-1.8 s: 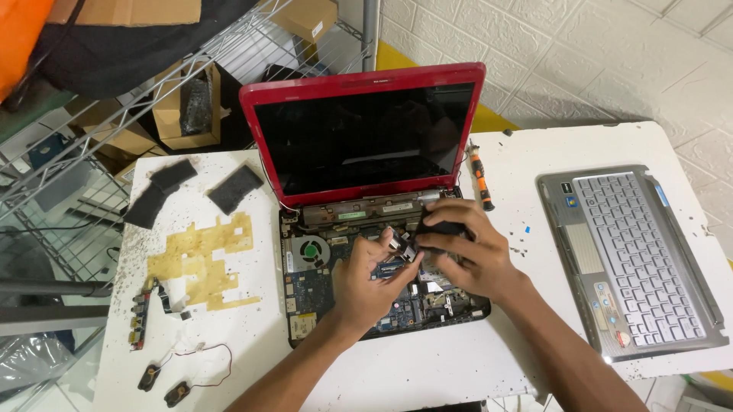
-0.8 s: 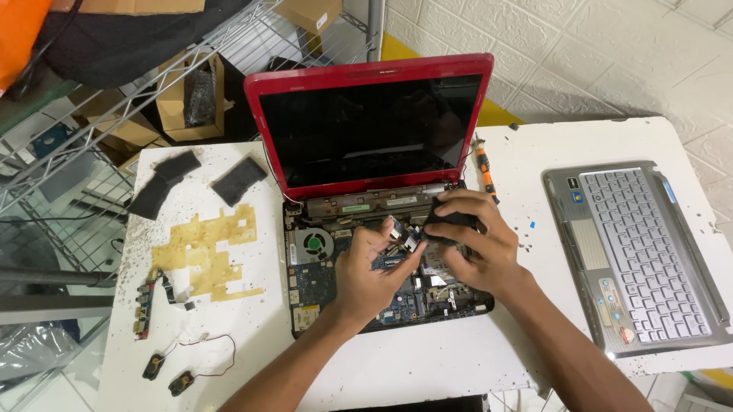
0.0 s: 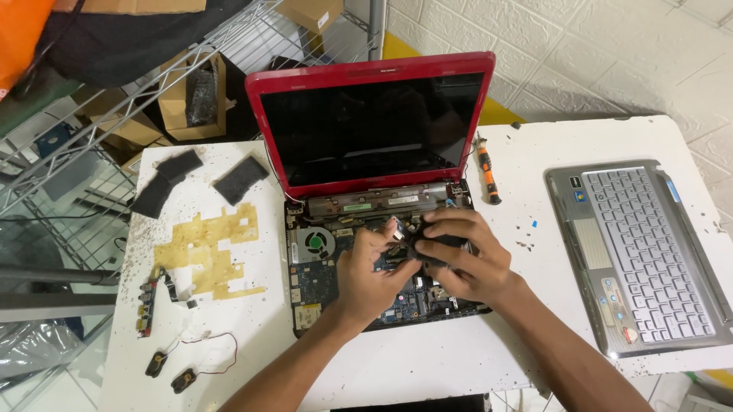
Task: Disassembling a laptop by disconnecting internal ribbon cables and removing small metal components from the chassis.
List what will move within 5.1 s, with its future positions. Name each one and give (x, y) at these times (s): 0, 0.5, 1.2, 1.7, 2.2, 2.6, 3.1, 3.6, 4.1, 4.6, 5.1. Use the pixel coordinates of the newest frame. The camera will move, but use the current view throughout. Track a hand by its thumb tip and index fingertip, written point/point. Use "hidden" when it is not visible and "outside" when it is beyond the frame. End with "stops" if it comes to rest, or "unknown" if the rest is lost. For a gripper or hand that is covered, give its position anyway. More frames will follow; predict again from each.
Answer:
ragged black sponge pad: (441, 243) (450, 222) (448, 232) (449, 227) (438, 241) (435, 243) (452, 229) (438, 231) (465, 233) (446, 243) (438, 243)
left hand: (420, 251)/(393, 247) (419, 253)/(391, 249) (422, 253)/(409, 244) (422, 257)/(414, 243) (426, 255)/(414, 245) (422, 256)/(414, 249) (427, 256)/(414, 245) (418, 249)/(407, 240) (419, 259)/(397, 241) (418, 254)/(394, 245) (429, 259)/(409, 226)
right hand: (428, 249)/(415, 249) (440, 228)/(427, 229) (437, 246)/(424, 245) (435, 236)/(424, 237) (426, 250)/(413, 253) (425, 251)/(413, 257) (437, 239)/(428, 242) (431, 240)/(419, 243) (456, 225)/(444, 224) (442, 244)/(442, 237) (426, 245)/(423, 237)

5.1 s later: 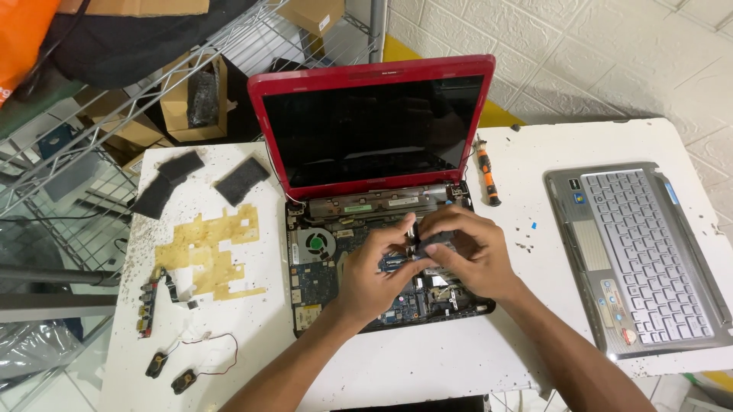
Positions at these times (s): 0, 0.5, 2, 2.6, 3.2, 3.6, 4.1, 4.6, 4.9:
small circuit board with metal ports: (412, 241) (414, 244) (408, 222) (414, 230) (439, 256) (417, 243) (399, 229) (394, 244) (392, 245)
ragged black sponge pad: (438, 241) (441, 243) (502, 188) (531, 252) (525, 286) stops
left hand: (429, 259)/(409, 225) (437, 263)/(414, 206) (416, 243)/(397, 192) (427, 254)/(403, 204) (453, 289)/(437, 230) (435, 263)/(412, 225) (263, 140)/(261, 130) (298, 150)/(292, 154) (291, 139)/(286, 130)
right hand: (426, 245)/(423, 236) (433, 239)/(427, 235) (514, 171)/(506, 177) (533, 240)/(538, 225) (519, 248)/(522, 245) (411, 246)/(414, 231) (396, 235)/(393, 225) (387, 250)/(388, 242) (387, 250)/(387, 243)

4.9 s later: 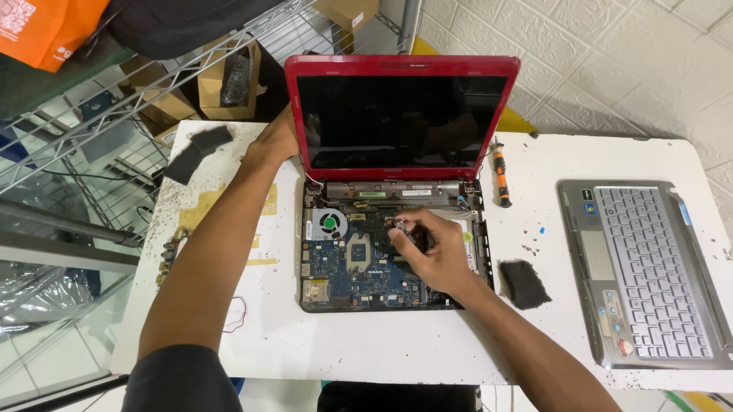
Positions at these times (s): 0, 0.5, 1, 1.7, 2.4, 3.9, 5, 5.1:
small circuit board with metal ports: (401, 227) (403, 217) (419, 215) (405, 205) (418, 165) (411, 187) stops
rectangular black sponge pad: hidden (254, 85) (403, 184) (419, 219) (452, 197) (440, 202) stops
left hand: (316, 120)/(312, 112) (252, 76)/(234, 67) (403, 193)/(396, 171) (408, 208)/(418, 193) (407, 159)/(414, 146) (405, 182)/(415, 159) stops
right hand: (395, 230)/(396, 224) (400, 223)/(408, 204) (429, 207)/(408, 201) (419, 217)/(410, 221) (455, 194)/(467, 202) (419, 200)/(422, 184) stops

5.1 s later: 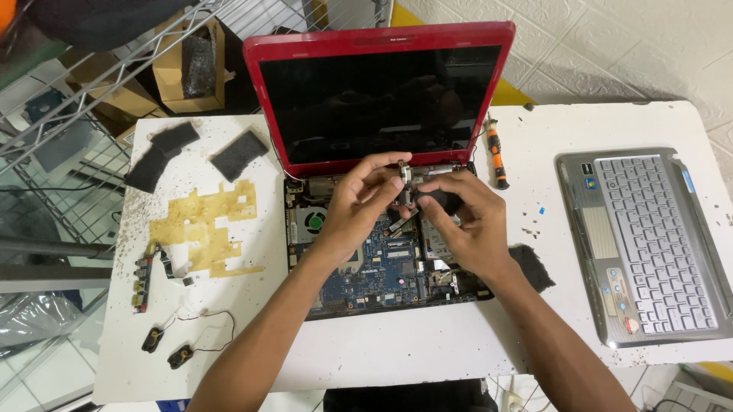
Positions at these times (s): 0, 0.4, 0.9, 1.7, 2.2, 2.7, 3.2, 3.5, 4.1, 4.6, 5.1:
small circuit board with metal ports: (405, 185) (409, 187) (411, 188) (407, 187) (408, 186) (405, 187) (412, 193) (411, 189) (419, 195) (409, 189) (419, 200)
left hand: (400, 183)/(407, 155) (406, 187)/(411, 157) (402, 186)/(408, 158) (401, 185)/(405, 156) (404, 185)/(406, 158) (402, 187)/(404, 159) (410, 190)/(411, 164) (407, 188)/(407, 160) (413, 196)/(417, 171) (404, 188)/(405, 161) (412, 200)/(416, 172)
right hand: (422, 198)/(421, 184) (424, 201)/(432, 188) (422, 193)/(420, 188) (416, 200)/(415, 183) (420, 197)/(417, 189) (435, 205)/(431, 182) (425, 198)/(424, 191) (424, 199)/(424, 191) (429, 212)/(431, 198) (422, 215)/(418, 199) (429, 221)/(427, 205)

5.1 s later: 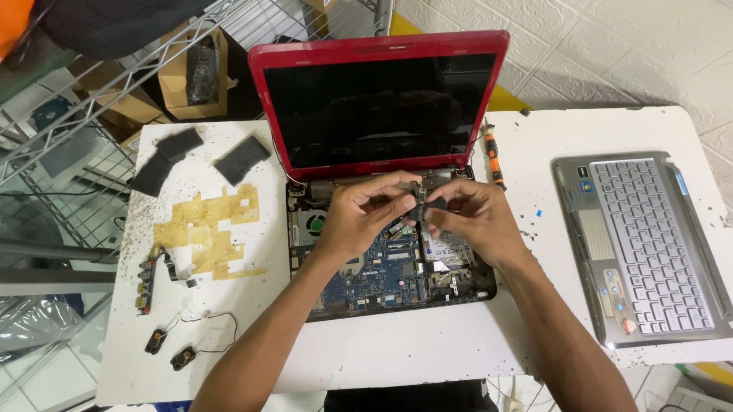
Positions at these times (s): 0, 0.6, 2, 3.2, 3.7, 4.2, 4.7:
small circuit board with metal ports: (418, 200) (420, 193) (411, 194) (413, 202) (415, 207) (429, 224) (412, 200)
left hand: (412, 201)/(416, 174) (421, 211)/(420, 165) (407, 208)/(409, 166) (408, 219)/(414, 175) (410, 225)/(418, 181) (423, 242)/(433, 199) (409, 219)/(415, 174)
right hand: (428, 222)/(426, 207) (425, 214)/(431, 192) (416, 214)/(413, 201) (427, 229)/(422, 214) (425, 231)/(421, 211) (429, 243)/(419, 219) (420, 220)/(418, 211)

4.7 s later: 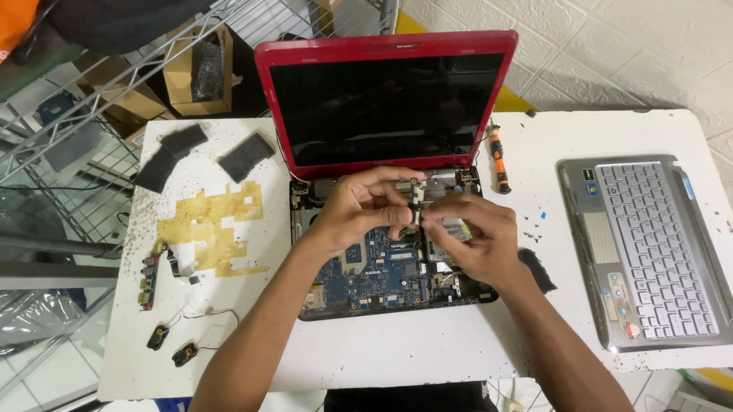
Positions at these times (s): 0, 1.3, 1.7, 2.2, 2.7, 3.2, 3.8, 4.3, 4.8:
small circuit board with metal ports: (416, 201) (426, 216) (411, 195) (424, 214) (427, 219) (430, 227) stops
left hand: (412, 220)/(419, 175) (420, 228)/(432, 188) (410, 209)/(413, 167) (417, 227)/(425, 185) (422, 232)/(429, 188) (422, 237)/(434, 199) (423, 235)/(436, 192) (422, 240)/(434, 198) (424, 239)/(435, 199)
right hand: (424, 222)/(422, 212) (426, 238)/(429, 221) (422, 216)/(421, 209) (421, 231)/(414, 202) (426, 239)/(411, 214) (429, 244)/(406, 218) (430, 246)/(408, 218) (424, 246)/(408, 229) (427, 240)/(423, 232)

